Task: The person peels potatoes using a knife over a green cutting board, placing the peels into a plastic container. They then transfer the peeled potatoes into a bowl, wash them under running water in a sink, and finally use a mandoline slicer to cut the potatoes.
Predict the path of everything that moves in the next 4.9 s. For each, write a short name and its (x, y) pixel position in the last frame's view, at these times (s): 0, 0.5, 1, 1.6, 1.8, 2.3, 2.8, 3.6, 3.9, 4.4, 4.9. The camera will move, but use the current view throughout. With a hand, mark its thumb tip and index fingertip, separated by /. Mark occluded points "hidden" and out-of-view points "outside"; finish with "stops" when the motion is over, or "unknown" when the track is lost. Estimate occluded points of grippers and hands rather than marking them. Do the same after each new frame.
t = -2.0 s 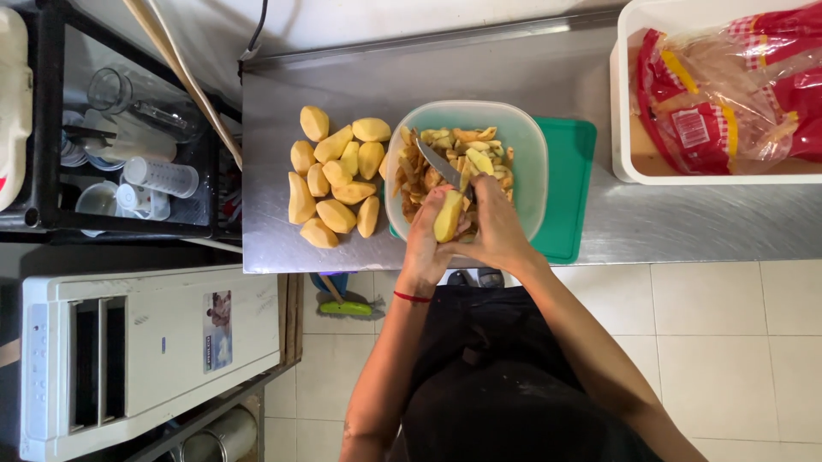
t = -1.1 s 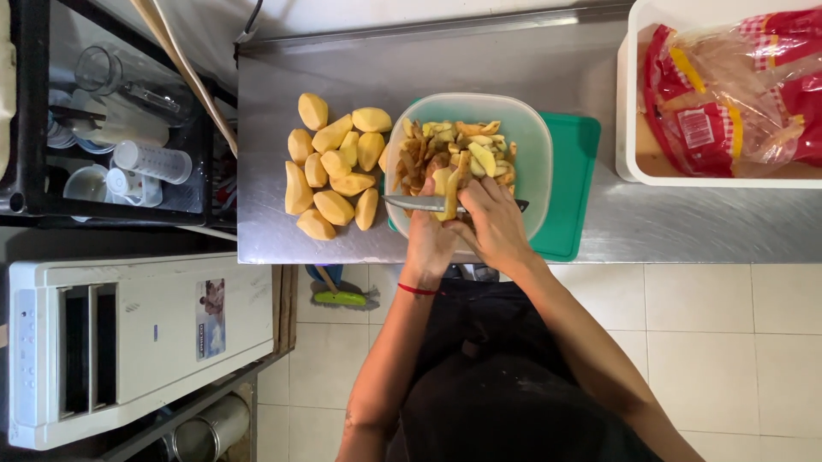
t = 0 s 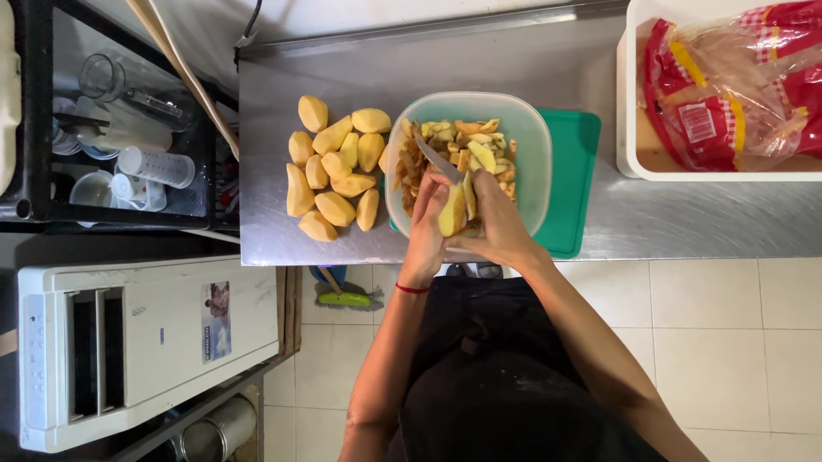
translucent plastic container: (469, 166) (469, 166) (469, 166) (469, 166) (469, 166) (478, 169) (444, 246) outside outside outside outside
black-handled kitchen knife: (444, 166) (437, 190) (437, 200) (452, 142) (478, 135) (568, 207) hidden hidden hidden hidden hidden
heap of potato peels: (460, 155) (460, 155) (460, 155) (460, 155) (460, 155) (465, 174) (443, 250) outside outside outside outside
peeled potato: (452, 210) (445, 208) (447, 197) (346, 140) (329, 136) (324, 139) (324, 139) hidden hidden hidden hidden
left hand: (438, 184)/(446, 183) (425, 179)/(434, 169) (428, 165)/(452, 163) (366, 144)/(347, 127) (375, 143)/(350, 126) (412, 208)/(405, 162) (433, 346)/(395, 306) outside outside outside outside
right hand: (439, 249)/(465, 190) (444, 233)/(463, 199) (450, 215)/(471, 208) (456, 173)/(470, 164) (477, 178)/(497, 153) (559, 169)/(569, 152) (484, 178)/(463, 141) outside outside outside outside

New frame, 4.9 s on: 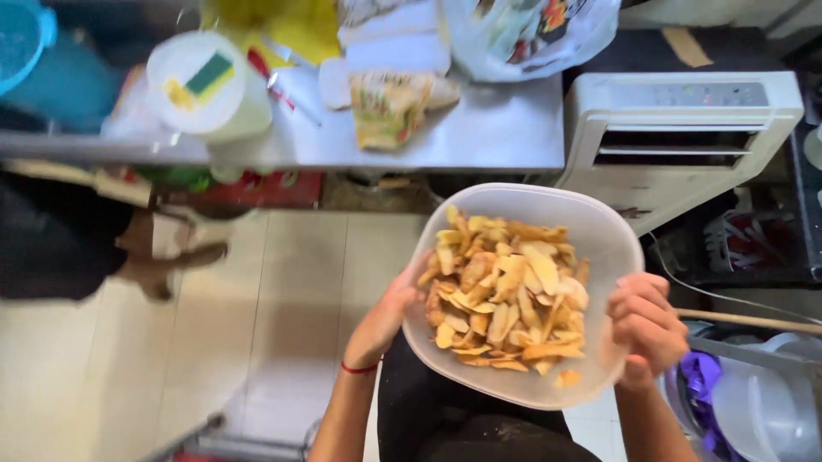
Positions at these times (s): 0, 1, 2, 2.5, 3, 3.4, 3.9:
translucent plastic container: (524, 294) outside hidden hidden outside outside outside
heap of potato peels: (505, 293) (523, 30) hidden hidden outside stops
pale blue plastic bag: (529, 32) (529, 32) (501, 51) (486, 57) (489, 1) stops
left hand: (426, 299)/(452, 247) outside outside outside outside (487, 92)/(478, 96) (513, 5)/(523, 4)
right hand: (638, 362)/(619, 343) outside/(631, 3) unknown

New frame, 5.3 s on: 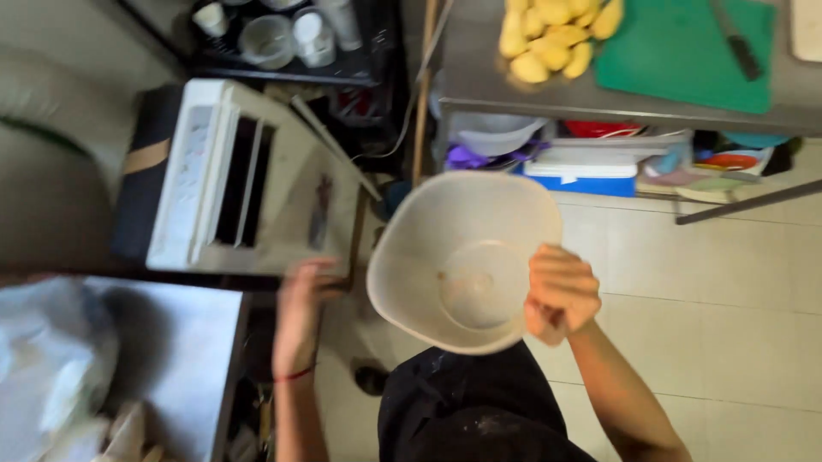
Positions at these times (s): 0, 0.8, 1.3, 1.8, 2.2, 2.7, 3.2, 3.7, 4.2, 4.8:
translucent plastic container: (465, 262) (722, 26) outside stops
peeled potato: hidden (525, 63) (525, 63) (525, 63) (525, 63) (525, 63) (544, 51) (698, 29) hidden hidden
peeled potato: hidden (554, 47) (555, 35) (549, 45) (573, 26) (675, 21) (680, 14) stops
peeled potato: hidden (572, 63) (572, 63) (566, 53) (580, 31) (671, 28) hidden hidden hidden hidden
peeled potato: hidden (559, 36) (559, 36) (559, 36) (559, 36) (559, 36) (559, 36) (562, 36) (558, 33) (566, 59)
peeled potato: hidden (554, 2) (554, 2) (554, 2) (554, 2) (554, 2) (554, 2) (554, 2) (554, 2) (548, 20)
peeled potato: hidden (590, 1) (590, 1) (590, 1) (590, 1) (590, 1) (590, 1) (590, 1) (590, 1) (578, 45)
peeled potato: (608, 17) (608, 17) outside (560, 17) outside (711, 29) (711, 29) (711, 29) hidden hidden
left hand: (310, 266)/(329, 259) (616, 81)/(609, 60) (593, 64)/(560, 33) (573, 65)/(561, 44) (594, 35)/(574, 33) (683, 21)/(672, 25) (560, 62)/(552, 32) (564, 42)/outside (572, 20)/outside (585, 57)/(573, 40)
right hand: (515, 301)/(543, 314) (769, 113)/(771, 110) outside (559, 44)/(556, 5) outside outside (575, 35)/(538, 5) outside outside (585, 29)/(550, 34)

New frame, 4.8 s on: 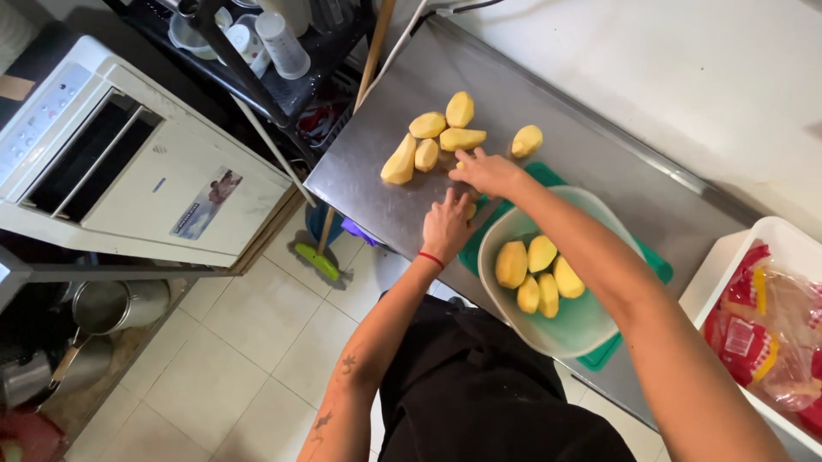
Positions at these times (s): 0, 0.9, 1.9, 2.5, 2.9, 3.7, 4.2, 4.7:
translucent plastic container: (561, 271) (561, 271) (561, 271) (549, 272) (544, 290) outside outside outside
long peeled potato: (399, 160) (392, 157) (433, 167) hidden hidden hidden hidden hidden
peeled potato: (426, 154) (426, 154) (445, 140) hidden hidden hidden hidden hidden
left hand: (469, 224)/(465, 201) (441, 179)/(403, 106) (453, 153)/(439, 109) (508, 244)/(521, 211) (453, 281)/(469, 250) outside outside outside
right hand: (496, 192)/(459, 179) (503, 165)/(522, 85) (452, 156)/(454, 107) (579, 289)/(590, 235) (614, 270)/(613, 265) (92, 429)/(93, 424) outside outside

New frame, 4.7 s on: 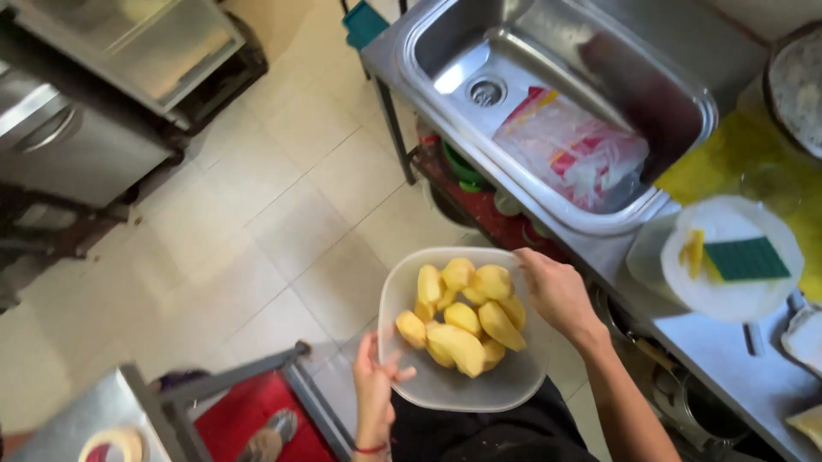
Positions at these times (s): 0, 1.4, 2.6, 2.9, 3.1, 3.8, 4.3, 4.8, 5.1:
translucent plastic container: (462, 330) (499, 25) (501, 38) stops
left hand: (395, 372)/(381, 332) (473, 60)/(483, 53) outside outside outside (520, 67)/(521, 72) (507, 61)/(507, 60) (500, 68)/(501, 83) (472, 81)/(484, 78)
right hand: (530, 274)/(514, 256) outside (478, 79)/(494, 63) (480, 85)/(505, 69) (481, 53)/(499, 58) (494, 77)/(516, 65) (488, 65)/(512, 56) (504, 74)/(526, 64) (505, 75)/(517, 71)

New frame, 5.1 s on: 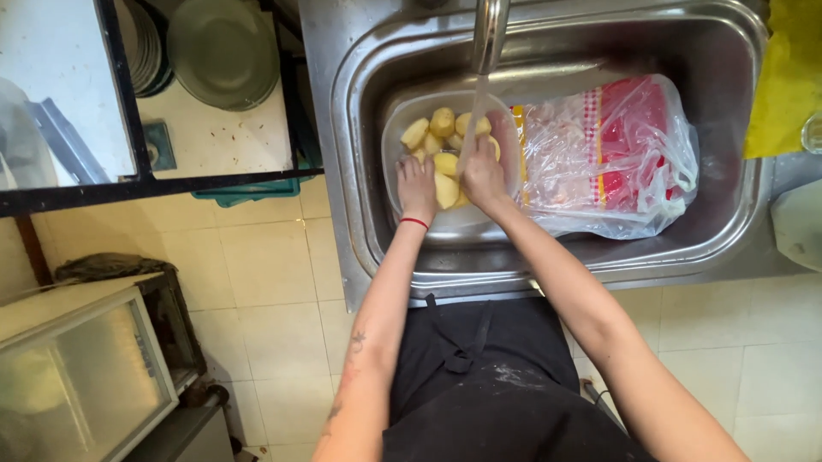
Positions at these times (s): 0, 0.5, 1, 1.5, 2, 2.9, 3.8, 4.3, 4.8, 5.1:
left hand: (426, 180)/(427, 159) (435, 214)/(421, 157) (422, 179)/(414, 168) (428, 165)/(433, 159) (455, 166)/(429, 131) (452, 139)/(446, 137) (427, 163)/(414, 175) (419, 171)/(420, 163) (424, 195)/(405, 171) (406, 184)/(382, 152)
right hand: (466, 161)/(470, 142) (467, 162)/(469, 138) (425, 172)/(429, 149) (444, 136)/(443, 164) (462, 166)/(456, 128) (463, 139)/(458, 144) (435, 179)/(449, 156) (448, 184)/(452, 148) (485, 159)/(485, 140) (492, 200)/(495, 192)

